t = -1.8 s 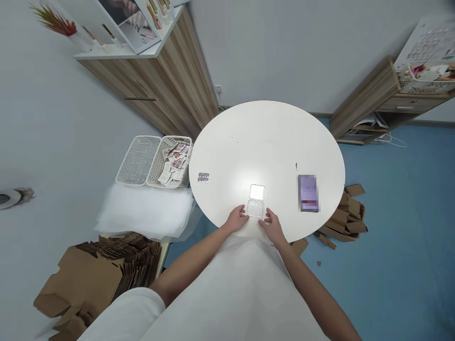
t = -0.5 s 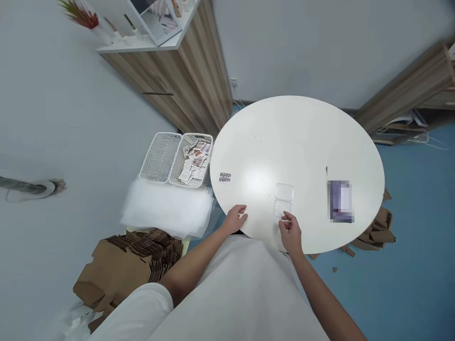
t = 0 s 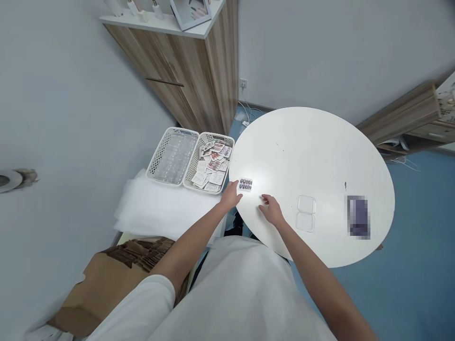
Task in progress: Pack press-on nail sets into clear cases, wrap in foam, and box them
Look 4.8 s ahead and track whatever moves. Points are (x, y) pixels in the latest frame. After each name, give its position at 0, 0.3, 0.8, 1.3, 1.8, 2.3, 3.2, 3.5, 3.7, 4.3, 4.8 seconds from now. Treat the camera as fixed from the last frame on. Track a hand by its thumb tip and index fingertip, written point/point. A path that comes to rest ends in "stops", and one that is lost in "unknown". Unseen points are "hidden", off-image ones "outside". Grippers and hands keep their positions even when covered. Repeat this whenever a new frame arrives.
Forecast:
clear plastic hinged case: (306, 213) (306, 213) (306, 213) (306, 213) (306, 213) (306, 213) (306, 215) (306, 221) (308, 224) (319, 230) (322, 230)
card of purple press-on nails: (245, 185) (246, 184) (246, 186) (264, 200) (300, 230) (308, 224) (305, 223) (307, 228) (309, 232) (319, 239) (322, 238)
left hand: (241, 195)/(239, 182) (243, 192)/(241, 176) (242, 192)/(243, 179) (257, 208)/(261, 190) (293, 238)/(298, 220) (300, 232)/(301, 215) (301, 229)/(295, 220) (302, 227)/(295, 221) (302, 227)/(295, 225) (311, 235)/(304, 230) (317, 240)/(307, 228)
right hand: (262, 206)/(262, 196) (253, 196)/(255, 184) (250, 194)/(254, 181) (267, 211)/(272, 194) (301, 240)/(305, 223) (309, 233)/(311, 217) (311, 233)/(310, 219) (314, 238)/(312, 223) (316, 242)/(314, 226) (327, 250)/(324, 232) (329, 250)/(327, 232)

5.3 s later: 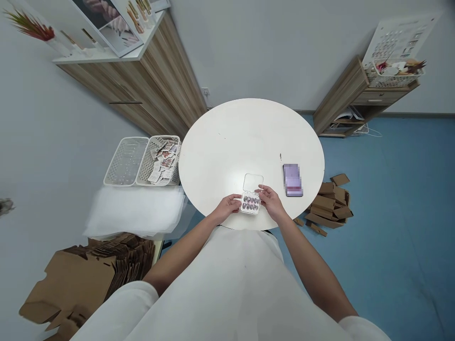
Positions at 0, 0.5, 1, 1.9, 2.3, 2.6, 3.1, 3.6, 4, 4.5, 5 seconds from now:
clear plastic hinged case: (251, 196) (251, 199) (251, 200) (243, 199) (224, 195) (207, 189) (190, 178) (189, 177) (189, 170) stops
card of purple press-on nails: (250, 204) (251, 202) (251, 201) (243, 200) (225, 195) (208, 189) (198, 183) (189, 177) (188, 171) stops
left hand: (242, 203)/(243, 198) (242, 203)/(243, 198) (242, 202)/(243, 197) (239, 205)/(241, 206) (218, 202)/(217, 196) (200, 196)/(201, 189) (186, 183)/(185, 177) (186, 183)/(184, 178) (186, 179)/(184, 173) (186, 179)/(184, 174) (180, 209)/(182, 204)
right hand: (260, 193)/(258, 186) (262, 194)/(259, 190) (263, 197)/(260, 190) (249, 206)/(253, 196) (231, 204)/(234, 192) (210, 201)/(216, 187) (188, 187)/(198, 176) (187, 182)/(199, 175) (184, 177)/(196, 170) (185, 180)/(197, 169) (194, 205)/(201, 194)

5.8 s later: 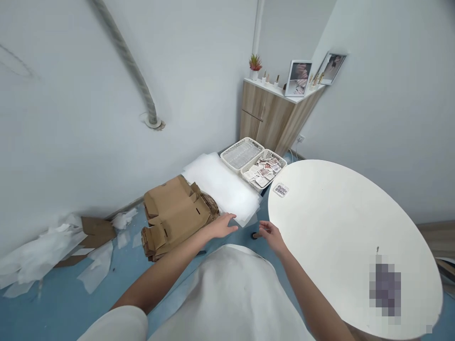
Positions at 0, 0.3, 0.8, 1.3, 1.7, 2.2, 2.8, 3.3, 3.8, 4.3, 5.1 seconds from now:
white foam sheet: (223, 188) (223, 188) (223, 188) (223, 188) (217, 185) (218, 187) (221, 187) (231, 190) (280, 217) (322, 240) (319, 247)
left hand: (238, 228)/(237, 217) (233, 225)/(233, 216) (234, 201)/(230, 194) (230, 184)/(224, 186) (227, 184)/(228, 187) (223, 186)/(223, 188) (226, 183)/(221, 183) (228, 194)/(222, 189) unknown
right hand: (261, 228)/(260, 223) (247, 233)/(247, 227) (243, 215)/(243, 211) (228, 191)/(231, 185) (224, 196)/(223, 186) (230, 188)/(233, 182) (235, 185)/(229, 180) (245, 188)/(241, 182) (301, 243)/(305, 237) (337, 282)/(336, 273) (330, 280)/(329, 268)

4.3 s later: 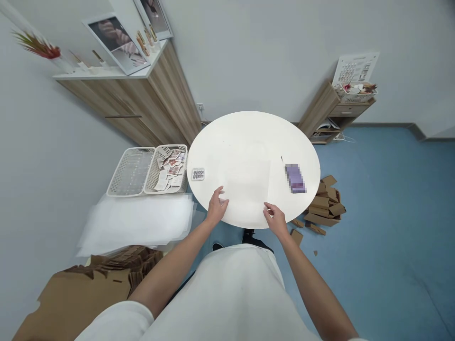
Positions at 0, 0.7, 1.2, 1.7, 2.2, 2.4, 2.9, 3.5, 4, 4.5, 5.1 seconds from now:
clear plastic hinged case: (198, 174) (198, 174) (198, 174) (198, 174) (198, 174) (198, 175) (217, 182) (252, 198) (252, 200) (249, 202) (249, 203)
card of purple press-on nails: (198, 174) (198, 174) (198, 174) (198, 174) (198, 174) (197, 175) (217, 183) (252, 198) (251, 201) stops
left hand: (227, 201)/(223, 188) (236, 201)/(236, 190) (239, 205)/(239, 194) (239, 205)/(238, 194) (200, 186)/(192, 179) (199, 184)/(191, 177) (212, 191)/(212, 183) (246, 207)/(248, 200) (245, 213)/(245, 200) (241, 214)/(245, 202) (243, 212)/(249, 202)
right hand: (265, 211)/(264, 203) (268, 207)/(265, 200) (262, 208)/(258, 201) (260, 205)/(258, 199) (220, 193)/(220, 186) (202, 187)/(205, 180) (219, 192)/(221, 184) (259, 208)/(256, 201) (256, 214)/(254, 202) (255, 212)/(250, 203) (252, 210)/(249, 203)

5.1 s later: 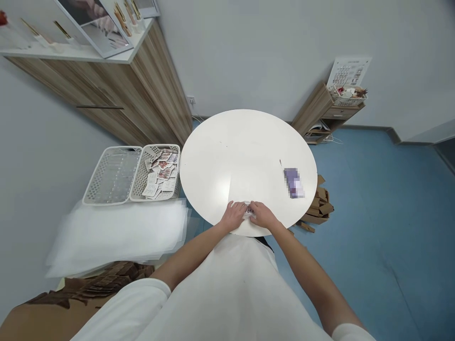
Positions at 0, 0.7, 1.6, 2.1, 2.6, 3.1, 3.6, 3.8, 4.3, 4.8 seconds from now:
white foam sheet: (250, 200) (251, 198) (251, 197) (253, 196) (250, 195) (248, 192) (244, 191) (243, 191) (243, 193) (235, 198)
left hand: (242, 219)/(249, 209) (244, 212)/(247, 209) (244, 203)/(248, 194) (246, 208)/(251, 199) (249, 210)/(254, 198) (249, 222)/(258, 200) (249, 215)/(251, 193) (248, 219)/(253, 199) (238, 213)/(237, 198) (227, 209)/(217, 202)
right hand: (252, 218)/(248, 210) (260, 215)/(256, 209) (258, 196)/(254, 196) (273, 202)/(279, 196) (262, 202)/(276, 200) (261, 200)/(264, 201) (253, 202)/(251, 200) (255, 204)/(250, 200) (253, 208)/(250, 195) (246, 214)/(243, 200)

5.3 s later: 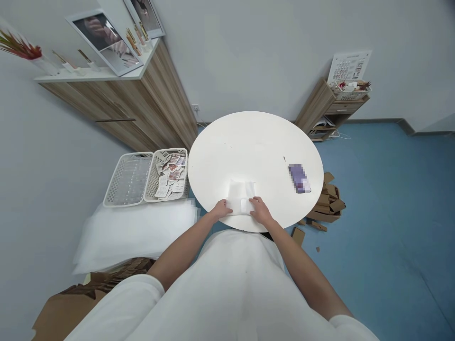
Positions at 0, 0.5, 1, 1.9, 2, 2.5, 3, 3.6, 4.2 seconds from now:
white foam sheet: (241, 199) (246, 197) (248, 197) (248, 198) (248, 202) (248, 203) (247, 201) (247, 202) (221, 190)
left hand: (232, 211)/(231, 206) (239, 205)/(235, 208) (248, 213)/(250, 210) (249, 215)/(249, 201) (248, 222)/(249, 205) (243, 207)/(242, 202) (242, 207)/(241, 198) (242, 209)/(238, 203) (218, 199)/(214, 195)
right hand: (253, 213)/(249, 200) (252, 213)/(249, 201) (254, 207)/(250, 201) (254, 216)/(248, 201) (254, 220)/(248, 207) (253, 205)/(252, 202) (252, 216)/(252, 201) (252, 213)/(252, 201) (224, 202)/(226, 191)

